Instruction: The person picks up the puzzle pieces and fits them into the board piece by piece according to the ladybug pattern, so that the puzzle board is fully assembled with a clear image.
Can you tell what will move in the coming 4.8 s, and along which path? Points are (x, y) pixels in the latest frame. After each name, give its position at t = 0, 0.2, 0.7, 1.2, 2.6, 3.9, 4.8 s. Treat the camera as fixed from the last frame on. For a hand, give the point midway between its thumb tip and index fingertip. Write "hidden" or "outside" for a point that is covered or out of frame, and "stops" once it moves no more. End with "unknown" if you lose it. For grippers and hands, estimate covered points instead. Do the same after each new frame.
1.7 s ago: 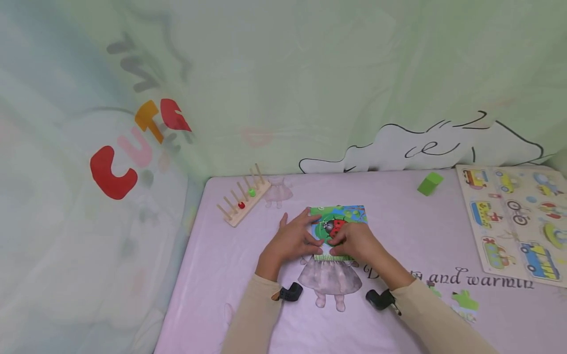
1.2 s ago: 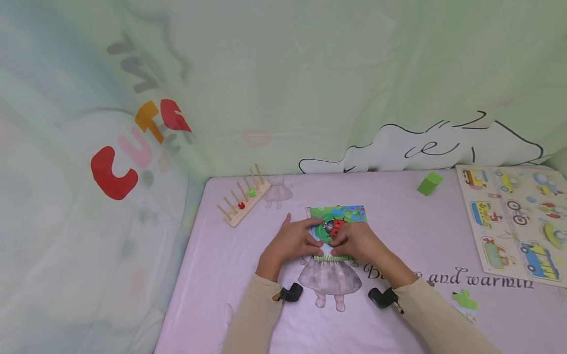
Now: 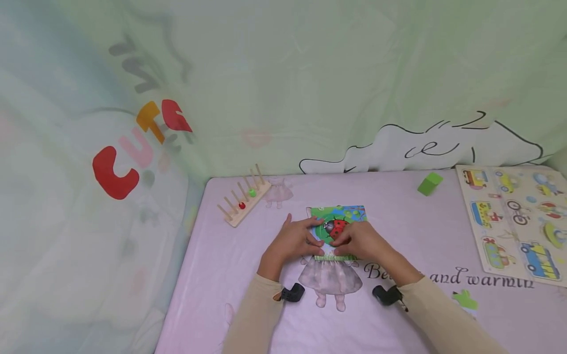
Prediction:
green puzzle piece with black ladybug legs: (427, 288) (427, 288) (427, 288) (427, 288) (416, 277) (403, 264) (349, 244)
right hand: (345, 249) (353, 249) (389, 248) (417, 268) (424, 276) (413, 263) (368, 239)

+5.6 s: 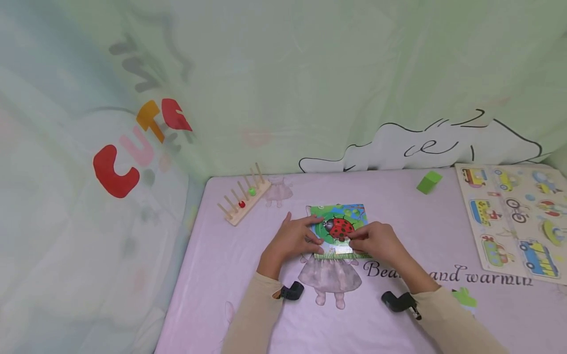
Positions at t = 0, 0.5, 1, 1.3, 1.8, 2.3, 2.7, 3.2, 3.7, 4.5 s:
left hand: (334, 248) (335, 248) (351, 246) stops
right hand: (361, 241) (360, 241) (360, 244) (360, 248) (362, 249) (361, 249) (363, 247) (380, 245) (415, 253) (464, 284)

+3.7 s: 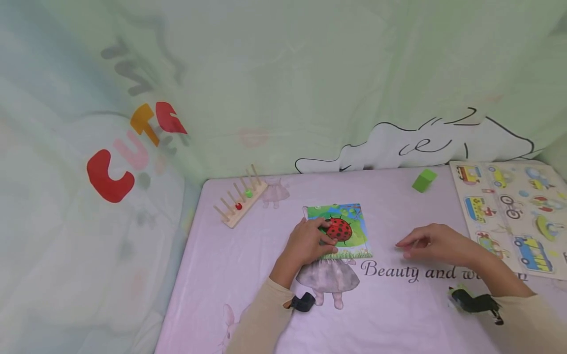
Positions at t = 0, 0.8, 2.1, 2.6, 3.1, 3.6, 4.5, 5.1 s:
light green corner puzzle piece: (458, 294) (458, 294) (433, 270) (426, 263) (386, 245) (362, 242) stops
right hand: (412, 252) (460, 281) (439, 265) (435, 261) (398, 241) (377, 238) (373, 242) (375, 244)

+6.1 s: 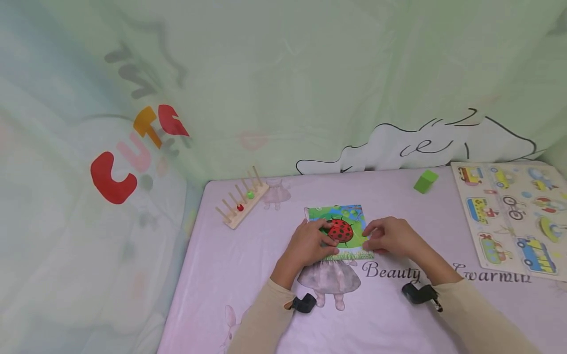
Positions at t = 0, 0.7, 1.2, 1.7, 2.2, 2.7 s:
left hand: (350, 248) (366, 245) stops

